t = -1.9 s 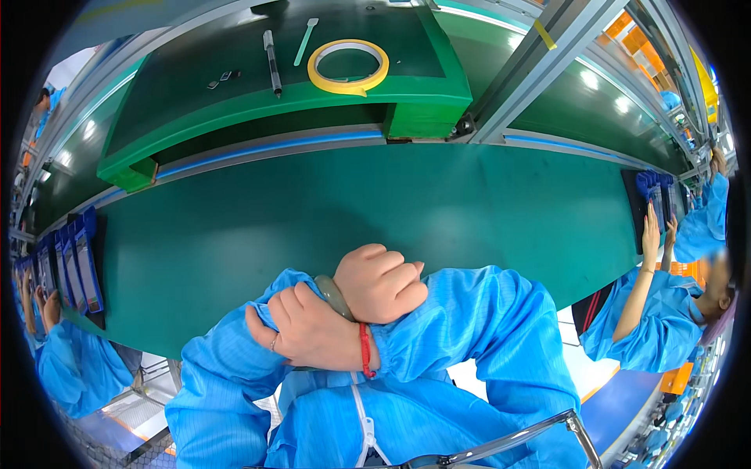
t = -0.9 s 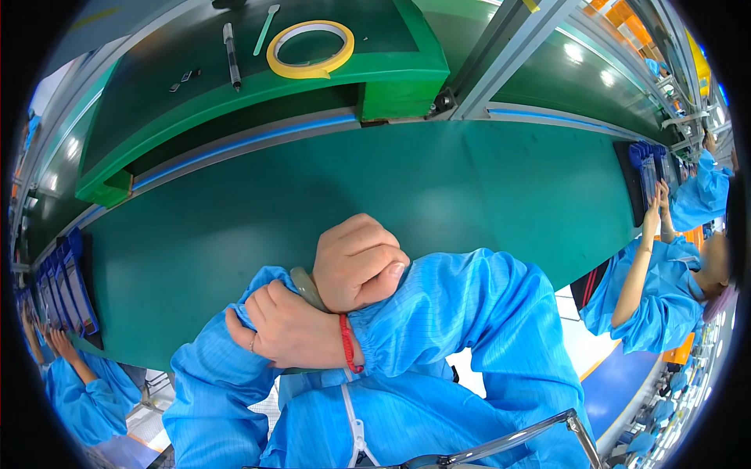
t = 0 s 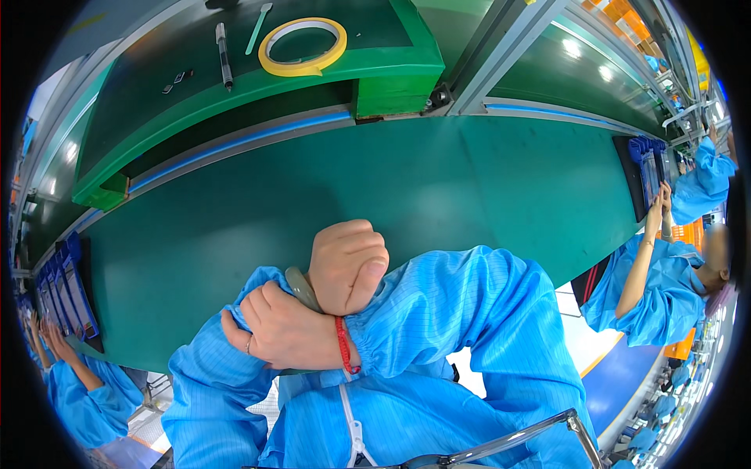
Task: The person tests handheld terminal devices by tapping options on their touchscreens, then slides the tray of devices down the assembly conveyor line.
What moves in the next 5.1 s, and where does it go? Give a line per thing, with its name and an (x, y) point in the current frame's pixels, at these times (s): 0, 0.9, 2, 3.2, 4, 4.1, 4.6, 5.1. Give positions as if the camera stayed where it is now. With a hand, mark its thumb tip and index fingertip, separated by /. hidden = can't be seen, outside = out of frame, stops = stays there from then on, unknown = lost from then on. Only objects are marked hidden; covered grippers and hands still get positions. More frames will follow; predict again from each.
left hand: (386, 260)/(371, 272) (344, 267)/(343, 280) (351, 283)/(353, 290) (354, 279)/(361, 281) (350, 271)/(351, 284) stops
right hand: (259, 332)/(232, 308) (350, 275)/(339, 261) (356, 284)/(347, 279) (360, 282)/(351, 274) (355, 272)/(349, 266) (357, 278)/(347, 269) (361, 274)/(351, 269) (361, 269)/(349, 267)

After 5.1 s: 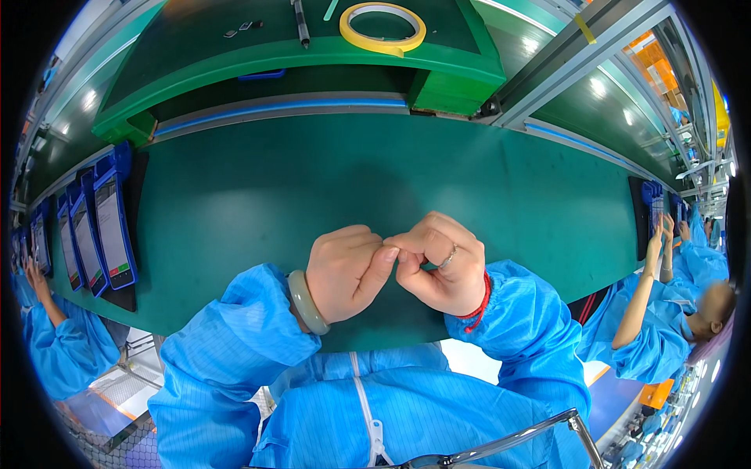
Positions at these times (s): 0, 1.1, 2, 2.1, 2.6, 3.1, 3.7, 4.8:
left hand: (394, 251)/(387, 263) (396, 252)/(386, 261) (387, 266)/(380, 266) (385, 264)/(381, 266) (380, 259)/(378, 262) (381, 257)/(371, 265) (384, 250)/(370, 253) unknown
right hand: (402, 251)/(395, 245) (401, 257)/(395, 249) (396, 254)/(422, 257) (397, 253)/(423, 255) (395, 253)/(425, 254) (398, 252)/(428, 253) (393, 245)/(413, 244) (207, 251)/(202, 225)

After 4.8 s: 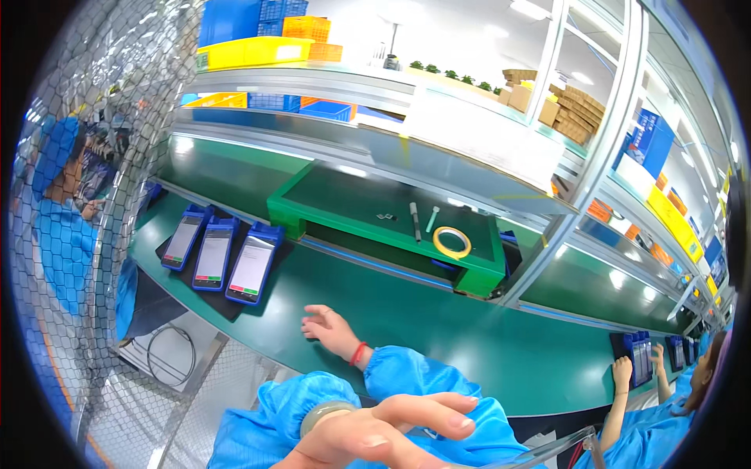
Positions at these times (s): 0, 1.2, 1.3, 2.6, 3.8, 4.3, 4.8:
black tray mat: (218, 263) (233, 289) (237, 293) (394, 349) stops
blue handheld terminal: (184, 238) (198, 258) (203, 263) (365, 324) (362, 330) (357, 332) (356, 331)
blue handheld terminal: (215, 253) (228, 278) (232, 284) (400, 347) (401, 349) (400, 343) (400, 343)
blue handheld terminal: (255, 264) (270, 285) (278, 291) (447, 350) stops
left hand: outside/(331, 435) (329, 388)/(331, 387) (327, 391)/(330, 390) (350, 292)/(355, 285) (353, 398)/(331, 326) (343, 376)/(327, 320) (336, 379)/(325, 317)
right hand: (302, 325)/(302, 310) (281, 293)/(285, 299) (291, 299)/(296, 304) (462, 371)/(469, 350) (395, 425)/(459, 372) (412, 419)/(426, 400) (441, 417)/(449, 399)

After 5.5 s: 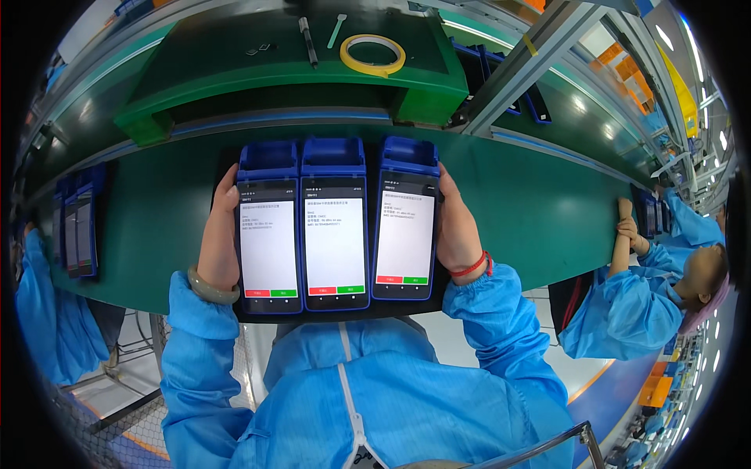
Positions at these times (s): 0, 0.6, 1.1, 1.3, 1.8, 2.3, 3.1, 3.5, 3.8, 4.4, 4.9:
black tray mat: (82, 223) (82, 223) (82, 223) (82, 223) (82, 223) (81, 222) (79, 214) (130, 210) (166, 208) (143, 223) (147, 223)
blue handheld terminal: (61, 223) (61, 223) (61, 223) (61, 223) (61, 223) (61, 223) (60, 221) (96, 215) (115, 203) (102, 226) (103, 230)
blue handheld terminal: (70, 226) (70, 226) (70, 226) (70, 226) (70, 226) (70, 226) (71, 220) (123, 210) (152, 204) (132, 228) (136, 230)
blue handheld terminal: (87, 222) (87, 222) (87, 222) (87, 222) (87, 222) (87, 222) (88, 201) (156, 195) (192, 197) (168, 215) (172, 211)
left hand: (229, 189)/(243, 168) (242, 217)/(241, 179) (207, 231)/(208, 210) (208, 232)/(209, 212) (208, 247)/(201, 212) (105, 246)/(105, 227) (98, 236)/(99, 233) (174, 238)/(175, 227) (165, 203)/(169, 183) (73, 223)/(84, 231) (86, 229)/(89, 237)
right hand: (444, 176)/(429, 162) (433, 195)/(431, 173) (450, 233)/(451, 211) (451, 232)/(448, 214) (447, 234)/(441, 222) (445, 236)/(438, 228) (442, 239)/(436, 230) (442, 241)/(437, 232) (449, 257)/(445, 246) (395, 323)/(392, 303) (317, 341)/(306, 314)

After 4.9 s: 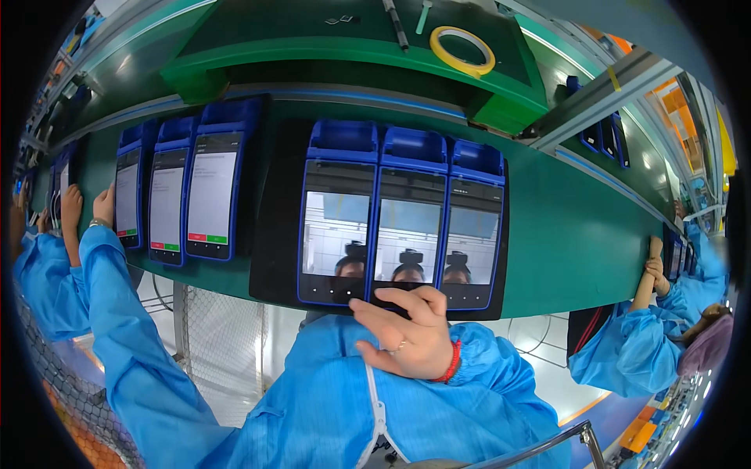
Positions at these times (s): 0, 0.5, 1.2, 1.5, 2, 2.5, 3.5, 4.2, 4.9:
right hand: (364, 340)/(361, 314) (398, 334)/(399, 308) (407, 330)/(410, 313) (339, 329)/(328, 312) (379, 323)/(377, 304) (373, 317)/(369, 298) (532, 295)/(535, 280) (498, 304)/(507, 286) (400, 324)/(397, 301)

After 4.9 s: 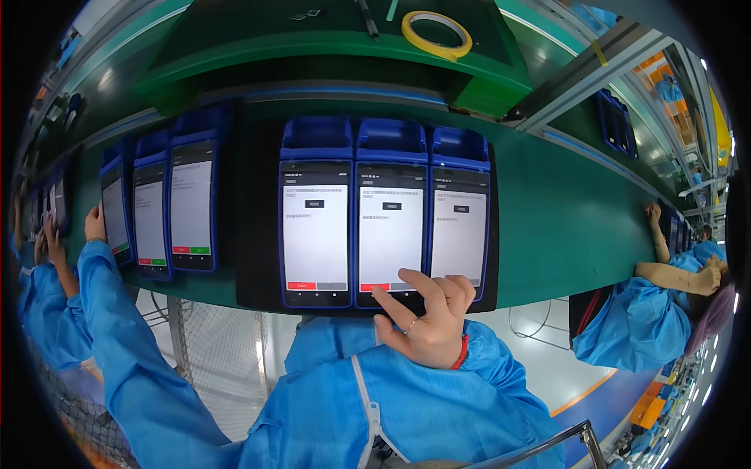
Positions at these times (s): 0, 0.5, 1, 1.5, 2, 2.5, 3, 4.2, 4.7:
black tray mat: (371, 216) (371, 216) (371, 216) (371, 216) (371, 216) (371, 216) (371, 216) (382, 236) (382, 229)
blue handheld terminal: (316, 213) (316, 213) (316, 213) (316, 213) (316, 213) (316, 213) (316, 213) (326, 224) (319, 224)
blue handheld terminal: (391, 215) (391, 215) (391, 215) (391, 215) (391, 215) (391, 215) (391, 215) (411, 228) (407, 225)
blue handheld terminal: (459, 217) (459, 217) (459, 217) (459, 217) (459, 217) (459, 217) (459, 217) (465, 235) (453, 238)
blue handheld terminal: (116, 205) (116, 205) (116, 205) (116, 205) (116, 205) (116, 205) (113, 203) (127, 189) (128, 188)
blue handheld terminal: (195, 192) (195, 192) (195, 192) (195, 192) (195, 192) (195, 192) (195, 186) (206, 193) (211, 188)
left hand: (98, 202)/(96, 205) (103, 200)/(102, 207) (103, 201)/(99, 204) (99, 201)/(96, 203) (102, 199)/(99, 203) (99, 198)/(99, 207) (99, 199)/(98, 206) (124, 184)/(125, 173) (129, 180)/(123, 167)
right hand: (390, 321)/(383, 298) (346, 320)/(335, 293) (475, 303)/(477, 287) (455, 314)/(455, 302) (393, 322)/(386, 305) (330, 316)/(319, 295) (519, 305)/(544, 278) (312, 322)/(323, 299) (323, 327)/(367, 314)

